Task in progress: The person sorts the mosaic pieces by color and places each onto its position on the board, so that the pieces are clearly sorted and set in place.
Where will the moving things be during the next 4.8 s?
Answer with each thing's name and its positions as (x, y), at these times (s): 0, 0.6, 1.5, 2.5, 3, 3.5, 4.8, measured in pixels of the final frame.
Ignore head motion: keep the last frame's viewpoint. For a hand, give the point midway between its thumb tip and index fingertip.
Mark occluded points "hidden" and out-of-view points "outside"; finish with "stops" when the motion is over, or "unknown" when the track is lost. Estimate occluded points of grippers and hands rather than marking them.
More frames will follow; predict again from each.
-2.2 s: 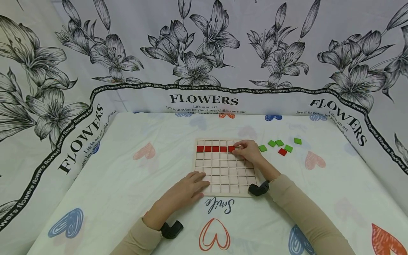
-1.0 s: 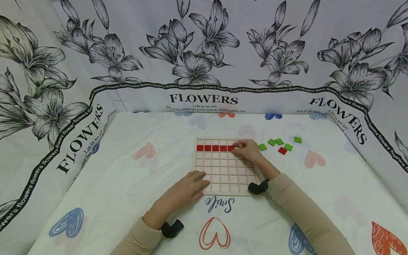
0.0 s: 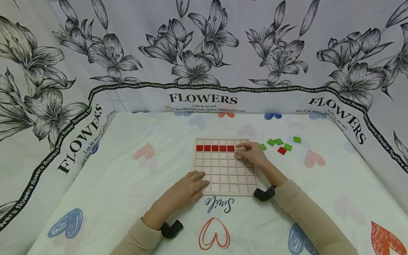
right hand: (231, 150) (240, 151) (252, 153) (269, 152) (274, 153) (280, 152) (282, 152)

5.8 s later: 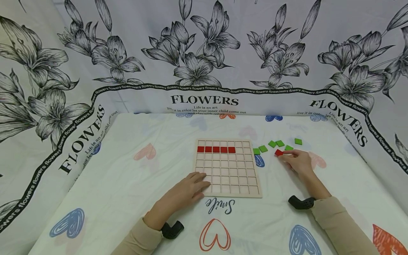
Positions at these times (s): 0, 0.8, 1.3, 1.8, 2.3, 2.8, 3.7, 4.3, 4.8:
red square mosaic tile: (279, 153) (270, 153) (265, 154) (260, 154) (256, 154) (252, 152) (246, 151) (242, 150) (240, 150)
right hand: (279, 154) (270, 155) (264, 155) (260, 156) (255, 155) (251, 154) (244, 152) (240, 152) (238, 150)

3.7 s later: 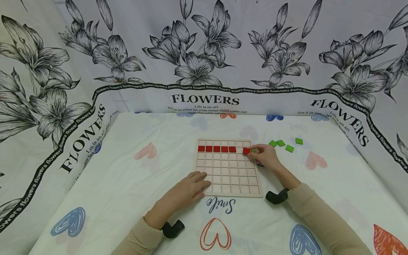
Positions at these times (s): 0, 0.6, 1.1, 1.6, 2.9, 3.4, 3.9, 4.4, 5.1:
right hand: (244, 152) (240, 151) (239, 150) (239, 150) (246, 151) (255, 151) (264, 148) (273, 146) (286, 141)

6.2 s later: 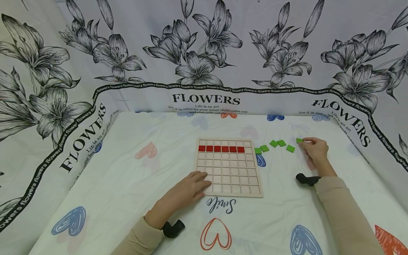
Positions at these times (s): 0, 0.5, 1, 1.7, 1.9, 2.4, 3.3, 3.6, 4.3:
green square mosaic tile: (300, 141) (300, 141) (299, 141) (298, 142) (296, 142) (294, 142) (285, 145) (283, 145) (274, 145)
right hand: (299, 142) (300, 141) (299, 142) (297, 142) (296, 143) (294, 143) (285, 144) (282, 144) (273, 146)

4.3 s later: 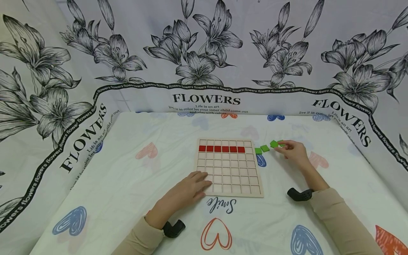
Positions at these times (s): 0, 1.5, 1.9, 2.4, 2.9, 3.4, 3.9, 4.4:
green square mosaic tile: (274, 145) (258, 152) (253, 154) (248, 155) (242, 155) (236, 155) (231, 156) (225, 155)
right hand: (273, 146) (257, 155) (252, 156) (246, 156) (241, 157) (234, 157) (228, 157) (222, 156)

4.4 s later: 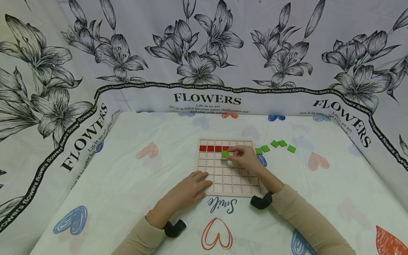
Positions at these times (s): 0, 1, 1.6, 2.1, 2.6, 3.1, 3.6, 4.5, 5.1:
green square mosaic tile: (225, 154) (215, 152) (208, 153) (204, 153) stops
right hand: (222, 155) (212, 154) (204, 155) (201, 153) (199, 154) (199, 154) (200, 154) (209, 158) (221, 158)

